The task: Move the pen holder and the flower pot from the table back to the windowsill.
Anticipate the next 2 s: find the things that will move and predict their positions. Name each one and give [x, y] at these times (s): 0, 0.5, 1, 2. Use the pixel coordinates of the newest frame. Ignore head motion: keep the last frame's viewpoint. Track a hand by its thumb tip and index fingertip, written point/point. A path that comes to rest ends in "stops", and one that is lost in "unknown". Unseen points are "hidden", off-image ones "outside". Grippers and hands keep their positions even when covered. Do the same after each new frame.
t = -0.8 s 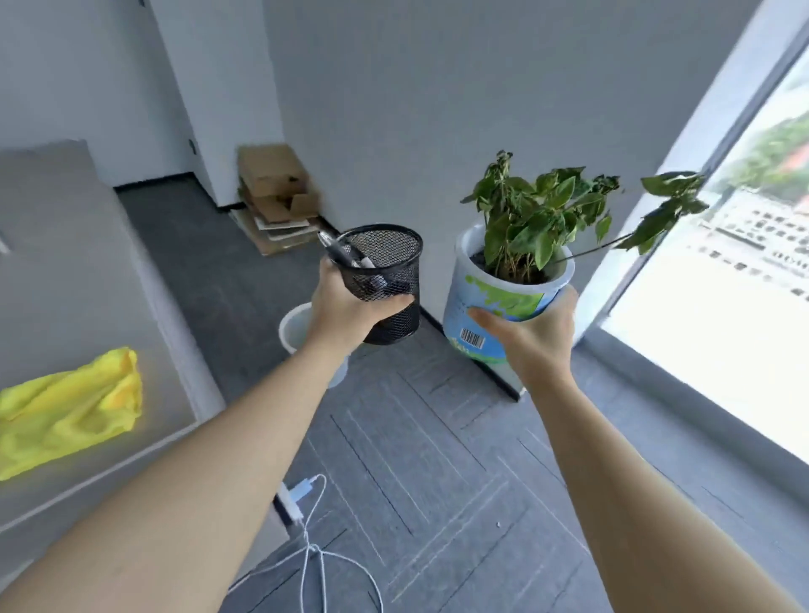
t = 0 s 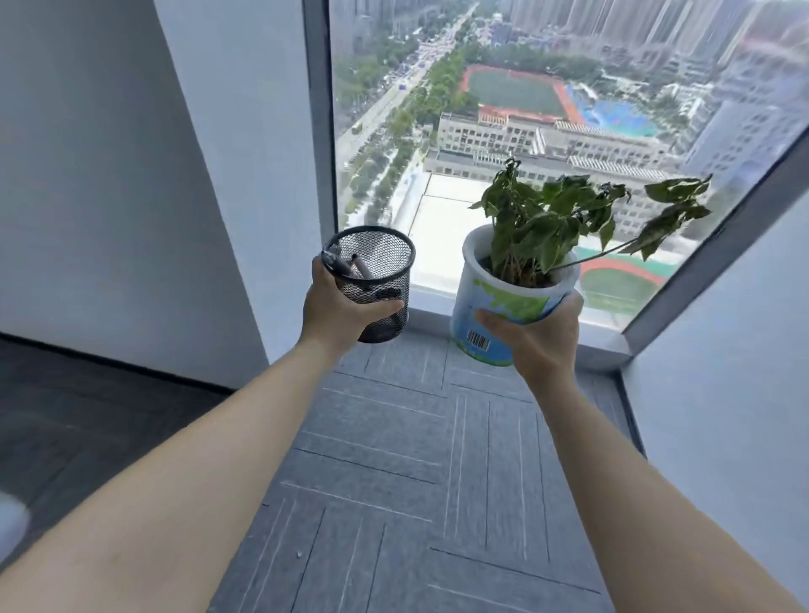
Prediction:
black mesh pen holder: [372, 281] [454, 215] [461, 227] [450, 297]
blue flower pot with green plant: [514, 291] [543, 228] [516, 237] [485, 302]
left hand: [399, 300]/[350, 269] [470, 227]/[441, 211] [472, 236]/[454, 225] [459, 305]/[444, 297]
right hand: [477, 311]/[541, 283] [519, 243]/[558, 229] [500, 243]/[525, 239] [474, 307]/[494, 304]

